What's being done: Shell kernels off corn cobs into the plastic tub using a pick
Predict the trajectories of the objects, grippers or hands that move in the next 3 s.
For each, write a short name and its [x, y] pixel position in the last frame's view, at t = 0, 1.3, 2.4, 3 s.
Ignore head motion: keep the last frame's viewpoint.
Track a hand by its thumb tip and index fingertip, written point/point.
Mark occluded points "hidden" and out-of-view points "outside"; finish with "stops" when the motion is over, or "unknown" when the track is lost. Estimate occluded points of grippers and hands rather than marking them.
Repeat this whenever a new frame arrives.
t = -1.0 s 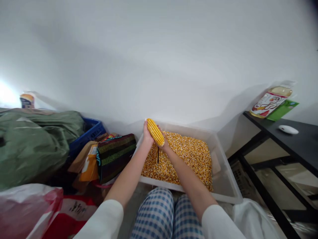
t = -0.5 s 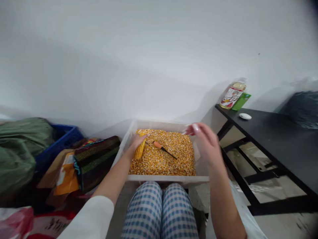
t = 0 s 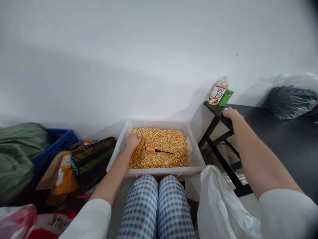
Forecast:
white earbud case: [226, 110] [153, 189] [149, 173] [145, 176]
left hand: [143, 135]/[137, 137] [145, 190]/[154, 188] [143, 178]/[146, 170] [138, 181]/[141, 173]
right hand: [221, 110]/[225, 111] [151, 179]/[157, 187] [149, 173]/[150, 182] [148, 173]/[145, 183]

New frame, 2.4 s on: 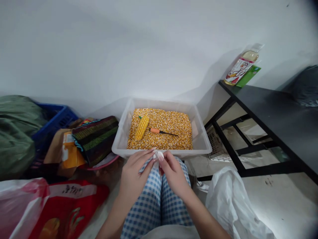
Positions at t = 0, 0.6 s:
left hand: [153, 162]/[156, 154] [147, 165]/[151, 157]

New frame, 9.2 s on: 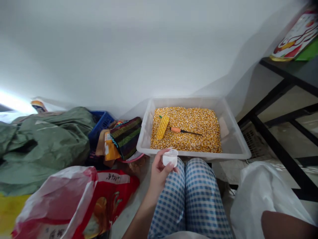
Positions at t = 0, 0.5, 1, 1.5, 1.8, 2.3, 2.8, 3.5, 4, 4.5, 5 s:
white earbud case: [170, 159] [170, 158] [163, 142] [160, 139] [159, 140] [160, 138] [172, 162] [188, 183] [176, 163] [177, 166] [179, 165]
white earbud: hidden hidden hidden [180, 166] [179, 165] [179, 162] [211, 171] [252, 198] [206, 179] [205, 181] [205, 183]
left hand: [173, 164]/[169, 151] [173, 163]/[169, 150] [160, 146]/[165, 137] [153, 142]/[167, 138] [152, 140]/[168, 141] [157, 140]/[164, 132] [177, 162]/[175, 159] [190, 186]/[194, 183] [174, 165]/[179, 157] [175, 169]/[179, 160] [177, 169]/[181, 160]

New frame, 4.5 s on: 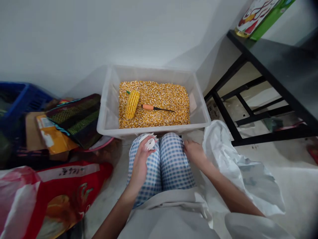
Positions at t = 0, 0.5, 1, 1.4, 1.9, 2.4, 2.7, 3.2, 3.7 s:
white earbud case: [150, 143] [151, 143] [150, 144] [150, 146] [154, 151] [157, 148] [159, 145] [161, 144] [166, 148]
white earbud: [176, 151] [176, 152] [176, 154] [169, 151] [169, 142] [165, 143] [165, 143] [170, 144] hidden
left hand: [147, 147]/[151, 137] [149, 146]/[153, 137] [151, 149]/[157, 138] [150, 154]/[156, 141] [161, 160]/[152, 141] [162, 159]/[156, 143] [164, 157]/[160, 141] [164, 158]/[165, 143] [170, 157]/[167, 140]
right hand: [186, 147]/[186, 146] [187, 151]/[187, 152] [178, 162]/[175, 157] [171, 159]/[170, 155] [169, 147]/[171, 148] [167, 150]/[167, 150] [169, 151]/[167, 148] [175, 151]/[170, 148] [185, 144]/[178, 132]

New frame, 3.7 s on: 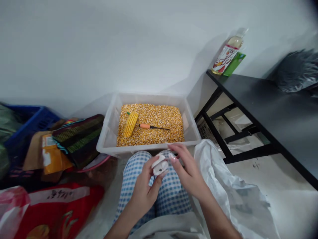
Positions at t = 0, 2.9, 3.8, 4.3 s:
white earbud case: [160, 166] [231, 81] stops
left hand: [161, 175]/[158, 158] [126, 126]/[128, 123] stops

